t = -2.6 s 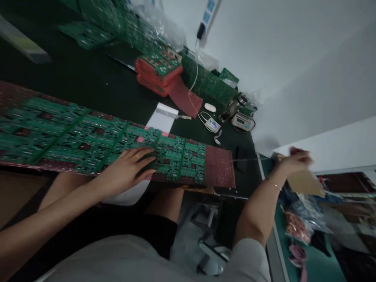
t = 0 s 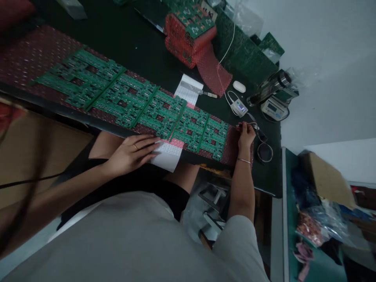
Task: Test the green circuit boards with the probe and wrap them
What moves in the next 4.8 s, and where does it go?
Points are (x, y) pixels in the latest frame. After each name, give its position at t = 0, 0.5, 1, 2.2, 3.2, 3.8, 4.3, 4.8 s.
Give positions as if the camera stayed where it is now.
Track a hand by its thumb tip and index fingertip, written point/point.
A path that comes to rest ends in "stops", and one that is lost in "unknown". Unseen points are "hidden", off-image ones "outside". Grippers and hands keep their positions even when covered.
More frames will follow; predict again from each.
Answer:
thin wire test probe: (254, 124) (253, 123) (255, 122) (241, 129) (239, 127) (255, 133) (238, 154) (237, 158)
right hand: (245, 120)/(242, 124) (245, 121)/(241, 124) (239, 121)/(241, 121) (224, 119)/(222, 121) (224, 118)/(222, 119) (234, 129)/(231, 130) (222, 144)/(219, 144) (221, 144)/(219, 144)

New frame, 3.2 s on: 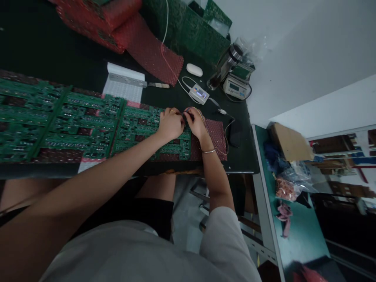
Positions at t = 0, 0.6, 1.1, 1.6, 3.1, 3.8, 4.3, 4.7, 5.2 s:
thin wire test probe: (203, 118) (217, 122) (207, 149) (206, 153) (212, 154) (202, 134) (195, 131) stops
left hand: (182, 123)/(183, 123) (180, 132)/(186, 128) (115, 161)/(124, 141) (83, 179)/(86, 176) (183, 152)/(183, 154) (175, 174)/(181, 162) (84, 174)/(92, 166) (88, 178)/(92, 177) (88, 183)/(101, 175)
right hand: (184, 111)/(183, 113) (192, 123)/(192, 125) (185, 144)/(184, 143) (184, 143)/(184, 143) (192, 139)/(189, 139) (179, 137)/(174, 136) (173, 137)/(169, 137) stops

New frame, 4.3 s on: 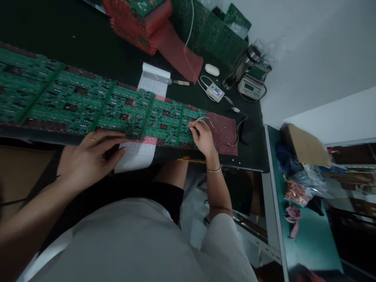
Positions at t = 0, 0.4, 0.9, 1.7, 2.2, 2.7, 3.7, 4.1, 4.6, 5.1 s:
thin wire test probe: (211, 124) (210, 125) (209, 124) (209, 126) (215, 127) (215, 127) (205, 116) (204, 116) (202, 117) (203, 120)
left hand: (125, 148)/(130, 143) (127, 152)/(128, 152) (125, 156)/(134, 152) (118, 153)/(123, 156) (183, 119)/(184, 122) (187, 119)/(187, 121) (148, 148)/(158, 138) (108, 156)/(121, 145) (123, 152)/(130, 154) (123, 144)/(128, 146)
right hand: (191, 127)/(188, 127) (192, 129)/(189, 128) (192, 129)/(190, 128) (192, 129)/(190, 128) (200, 125)/(198, 125) (199, 125)/(197, 124) (172, 97)/(175, 102) stops

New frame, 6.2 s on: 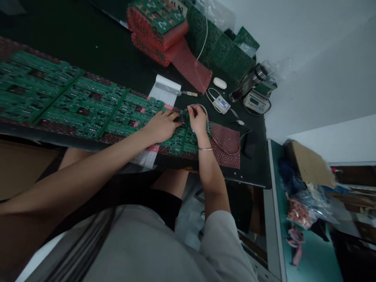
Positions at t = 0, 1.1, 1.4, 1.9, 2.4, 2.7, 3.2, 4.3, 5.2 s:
thin wire test probe: (210, 132) (202, 147) (203, 148) (205, 149) (207, 150) (207, 146) (200, 127) (197, 129) (202, 131)
left hand: (175, 126)/(182, 124) (132, 164)/(135, 163) (134, 160)/(138, 164) (165, 150)/(166, 154) (173, 145)/(174, 148) (172, 156)/(178, 152) (156, 160)/(165, 147) (136, 161)/(140, 165) (138, 144)/(141, 146)
right hand: (188, 104)/(187, 109) (174, 135)/(176, 137) (174, 136)/(176, 137) (176, 135)/(176, 137) (182, 133)/(182, 135) (185, 132)/(183, 135) (167, 127)/(166, 129) (163, 127)/(165, 130) (172, 123)/(172, 124)

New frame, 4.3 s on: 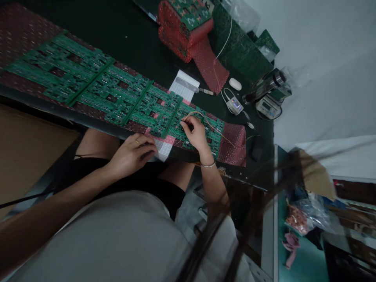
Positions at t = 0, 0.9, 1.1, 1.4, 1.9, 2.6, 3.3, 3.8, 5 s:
thin wire test probe: (211, 126) (217, 128) (219, 127) (220, 127) (220, 127) (244, 130) (210, 111) (202, 107) (203, 110)
left hand: (154, 149)/(156, 153) (161, 133)/(161, 136) (182, 113)/(181, 114) (182, 112)/(180, 113) (182, 113)/(180, 114) (183, 123)/(184, 120) (146, 138)/(154, 124) (140, 153)/(151, 144) (157, 149)/(158, 151)
right hand: (180, 121)/(181, 123) (190, 117)/(189, 118) (196, 115)/(194, 117) (194, 114)/(193, 117) (195, 115)/(194, 117) (254, 116)/(252, 119) (173, 82)/(179, 93) (169, 89)/(174, 96) (175, 85)/(177, 98)

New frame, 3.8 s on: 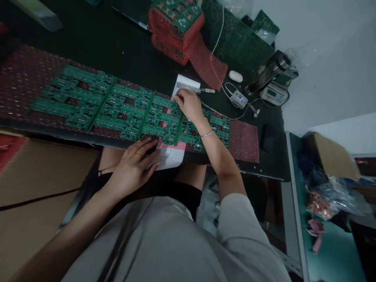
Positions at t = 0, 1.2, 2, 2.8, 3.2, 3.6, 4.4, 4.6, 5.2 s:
thin wire test probe: (207, 107) (207, 109) (208, 110) (205, 124) (204, 124) (206, 125) (204, 125) (204, 125) (207, 122)
left hand: (157, 162)/(165, 152) (172, 156)/(172, 157) (171, 108)/(171, 110) (153, 121)/(161, 113) (142, 143)/(148, 136) (175, 163)/(178, 161) (164, 137)/(165, 139) (166, 136)/(166, 138) (169, 150)/(172, 141)
right hand: (172, 94)/(177, 100) (177, 90)/(180, 102) (176, 92)/(177, 96) (166, 120)/(171, 125) (163, 123)/(167, 126) (163, 123)/(167, 125) (164, 123)/(167, 125) (164, 122)/(167, 125) (162, 117)/(165, 123)

